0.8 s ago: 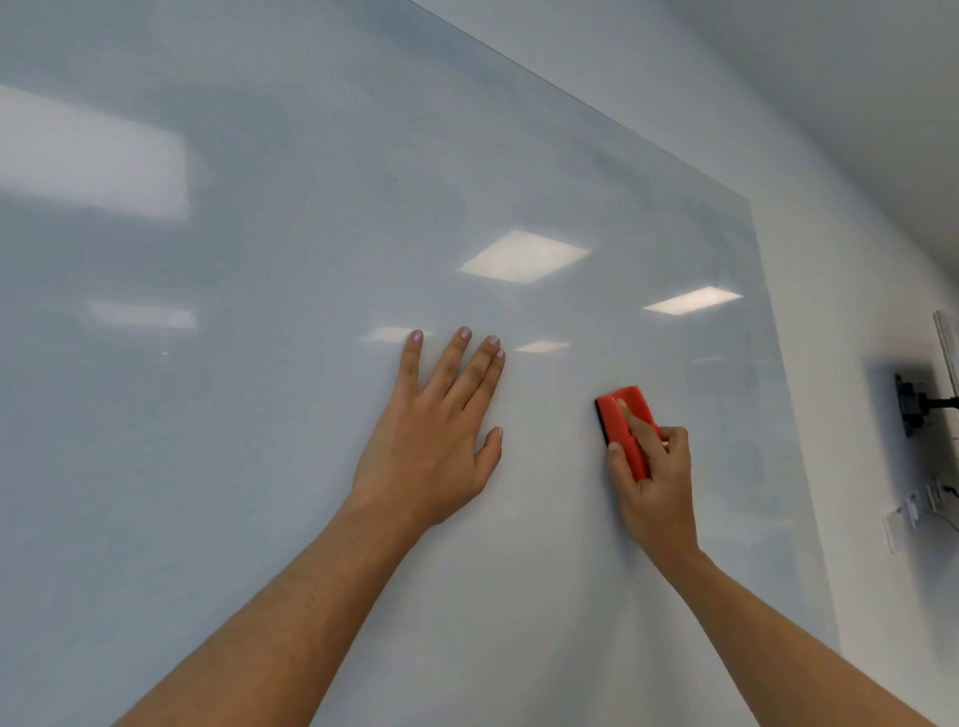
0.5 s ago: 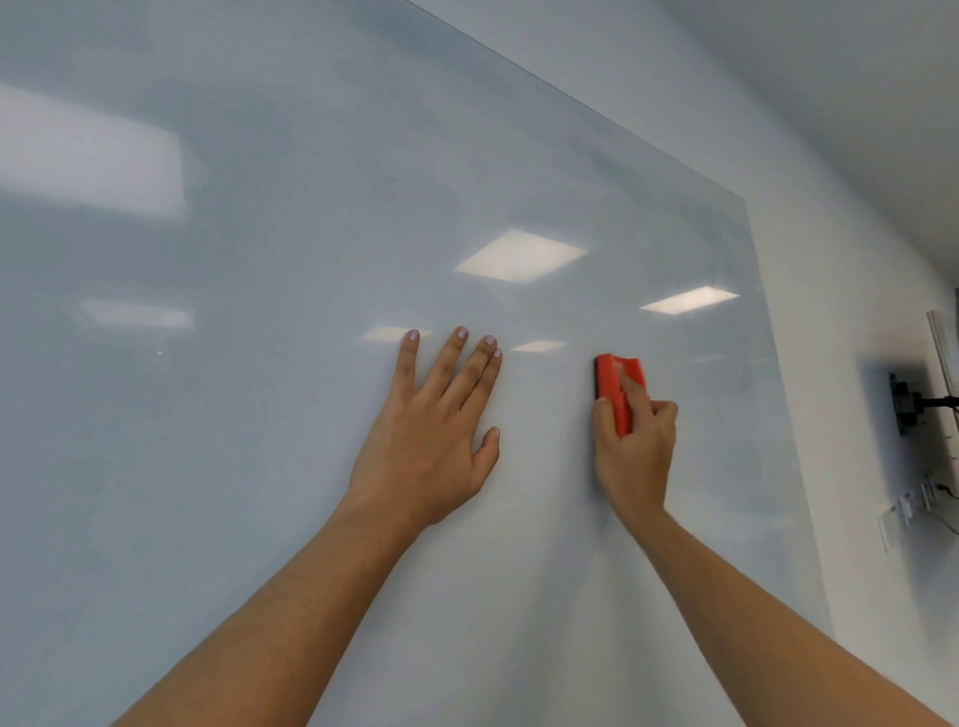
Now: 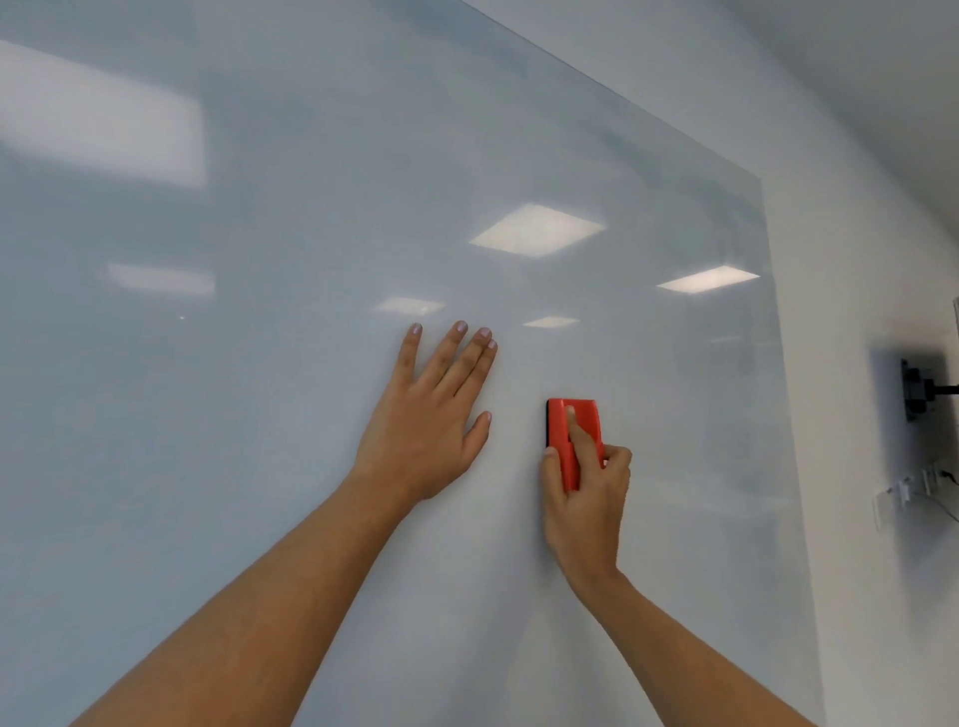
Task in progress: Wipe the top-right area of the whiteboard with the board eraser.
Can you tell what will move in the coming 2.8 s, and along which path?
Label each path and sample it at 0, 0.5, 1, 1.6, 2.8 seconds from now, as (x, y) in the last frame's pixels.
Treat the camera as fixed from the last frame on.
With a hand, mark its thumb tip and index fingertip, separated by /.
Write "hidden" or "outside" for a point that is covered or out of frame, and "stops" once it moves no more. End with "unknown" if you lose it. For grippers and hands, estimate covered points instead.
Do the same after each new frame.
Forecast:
red board eraser: (574, 442) (412, 448) (282, 500) outside outside
left hand: (484, 408)/(478, 343) (304, 478)/(301, 392) (121, 635)/(119, 518) outside unknown
right hand: (549, 449)/(574, 409) (386, 469)/(403, 404) (251, 537)/(259, 459) outside outside

